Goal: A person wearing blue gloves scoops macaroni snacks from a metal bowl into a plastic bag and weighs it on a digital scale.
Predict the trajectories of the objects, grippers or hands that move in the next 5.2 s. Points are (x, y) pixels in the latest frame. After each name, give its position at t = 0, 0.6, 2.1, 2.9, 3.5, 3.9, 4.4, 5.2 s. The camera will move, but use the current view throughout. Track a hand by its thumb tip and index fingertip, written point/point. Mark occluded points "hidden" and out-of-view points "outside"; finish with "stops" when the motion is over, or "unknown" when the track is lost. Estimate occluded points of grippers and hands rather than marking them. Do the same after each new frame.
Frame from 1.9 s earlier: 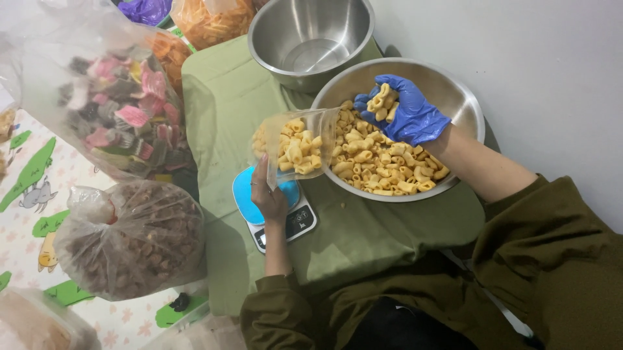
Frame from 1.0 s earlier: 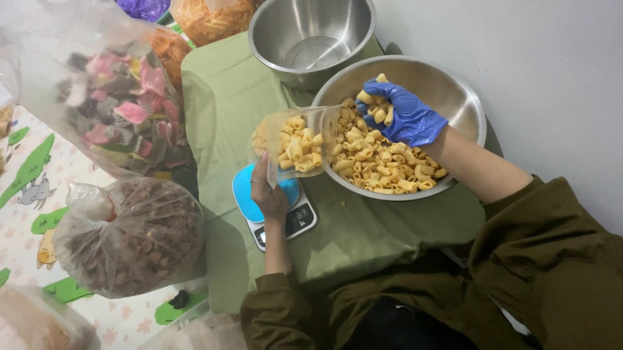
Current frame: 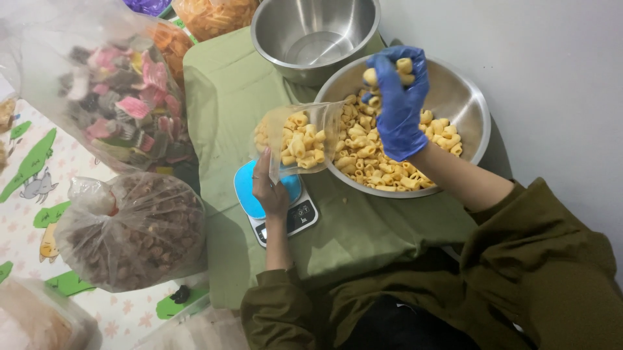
handful of yellow macaroni snacks: (387, 76) (307, 142) hidden hidden hidden hidden hidden hidden
handful of yellow macaroni snacks: hidden hidden hidden hidden hidden hidden (371, 137) (329, 124)
right hand: (373, 58)/(382, 61) (292, 143)/(295, 126) (305, 163)/(313, 153) (334, 169)/(315, 148) (388, 125)/(386, 108) (369, 181)/(342, 144) (369, 153)/(362, 143) (324, 142)/(314, 138)

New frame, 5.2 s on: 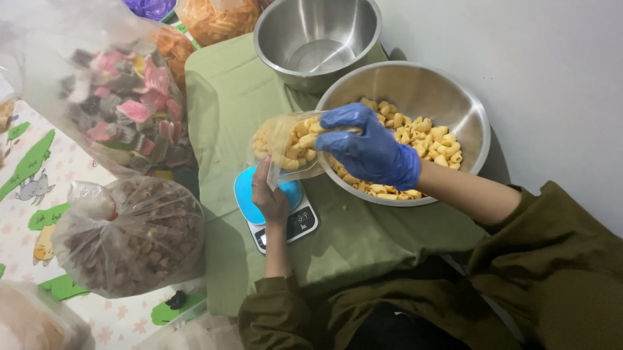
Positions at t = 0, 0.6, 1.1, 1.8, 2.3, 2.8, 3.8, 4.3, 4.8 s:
handful of yellow macaroni snacks: (336, 130) (312, 141) hidden hidden hidden hidden hidden hidden hidden
handful of yellow macaroni snacks: hidden hidden hidden hidden (391, 161) (384, 136) (308, 137) (306, 140) (306, 148)
right hand: (330, 148)/(320, 144) (305, 160)/(298, 144) (318, 168)/(304, 140) (404, 194)/(377, 154) (396, 186)/(375, 161) (374, 148)/(369, 134) (312, 153)/(291, 146) (308, 170)/(293, 147) (305, 174)/(298, 158)

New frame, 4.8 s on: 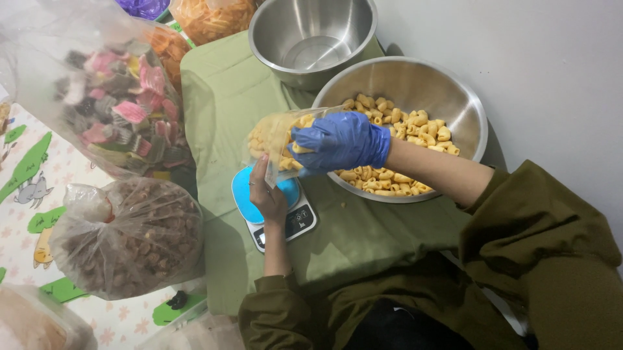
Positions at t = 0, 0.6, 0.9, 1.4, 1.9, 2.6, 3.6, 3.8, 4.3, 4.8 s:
clear plastic zip pouch of macaroni snacks: (279, 143) (278, 143) (276, 144) (276, 144) (277, 145) (277, 145) (292, 142) (293, 142) (256, 117) (235, 152)
handful of yellow macaroni snacks: (301, 146) (295, 140) (292, 135) (295, 141) hidden hidden hidden hidden hidden hidden
left hand: (264, 176)/(268, 156) (265, 176)/(268, 156) (265, 176)/(268, 156) (264, 176)/(268, 156) (265, 176)/(268, 156) (265, 176)/(267, 156) (273, 179)/(268, 158) (265, 177)/(267, 157) (222, 147)/(226, 133) (185, 166)/(199, 156)
right hand: (301, 172)/(294, 156) (294, 157)/(286, 147) (290, 150)/(281, 125) (293, 146)/(287, 132) (297, 151)/(293, 135) (296, 160)/(287, 146) (344, 86)/(321, 73) (352, 110)/(331, 87) (298, 101)/(302, 107) (273, 124)/(273, 129)

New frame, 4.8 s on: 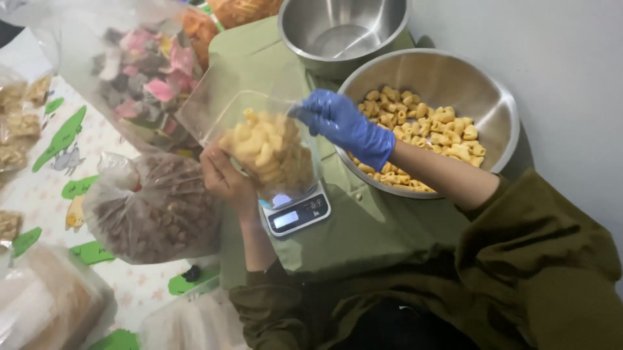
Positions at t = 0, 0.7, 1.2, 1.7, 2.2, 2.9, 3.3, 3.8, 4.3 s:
handful of yellow macaroni snacks: hidden hidden hidden hidden (370, 146) (357, 55) (232, 109) hidden hidden
left hand: (211, 149)/(224, 141) (205, 182)/(216, 157) (208, 182)/(217, 159) (211, 187)/(219, 166) (216, 192)/(223, 175) stops
right hand: (298, 113)/(297, 118) (317, 140)/(312, 114) (322, 142)/(318, 118) (349, 131)/(345, 118) (372, 159)/(364, 147) (354, 73)/(344, 54) (261, 81)/(222, 88) (366, 124)/(345, 112) (395, 160)/(378, 139)

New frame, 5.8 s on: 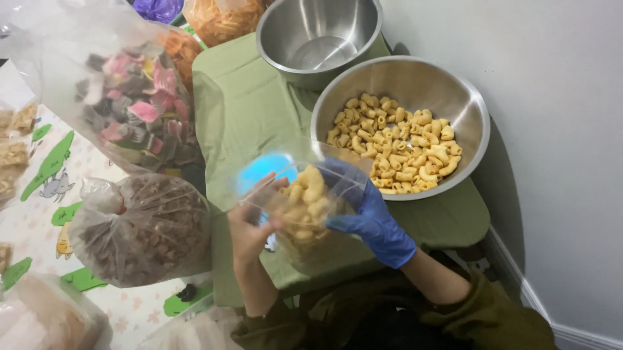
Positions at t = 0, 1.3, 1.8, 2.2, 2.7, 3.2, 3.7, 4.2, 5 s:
clear plastic zip pouch of macaroni snacks: (306, 204) (310, 207) (310, 221) (307, 221) (309, 236) (329, 255) (297, 254) stops
left hand: (289, 228)/(277, 178) (302, 233)/(281, 182) (268, 215)/(278, 201) (263, 211)/(275, 198) (274, 196)/(284, 203) (320, 199)/(320, 200) (326, 206)/(328, 206) (328, 210)/(329, 213) (332, 213)/(332, 214)
right hand: (314, 235)/(322, 161) (316, 222)/(321, 172) (341, 186)/(328, 178) (336, 188)/(329, 181) (357, 185)/(367, 142) (336, 219)/(335, 209) (350, 238)/(337, 227) (332, 229)/(337, 223) (335, 227)/(339, 216)

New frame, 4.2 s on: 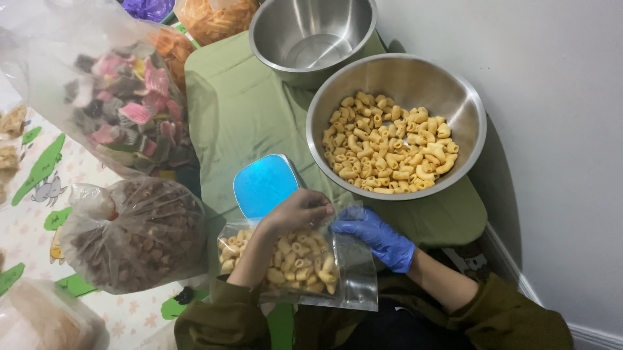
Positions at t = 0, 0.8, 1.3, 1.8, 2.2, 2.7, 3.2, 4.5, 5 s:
left hand: (327, 213)/(329, 216) (331, 216)/(331, 217) (326, 219)/(327, 218) (330, 221)/(328, 221) (333, 217)/(331, 218) (323, 210)/(322, 208) (326, 222)/(323, 218) (326, 204)/(323, 201) (329, 215)/(325, 212)
right hand: (332, 232)/(337, 226) (335, 231)/(339, 219) (339, 241)/(337, 240) (331, 241)/(336, 231) (332, 231)/(334, 221) (331, 245)/(334, 228) (330, 243)/(333, 232) (330, 230)/(335, 221) (331, 234)/(335, 224)

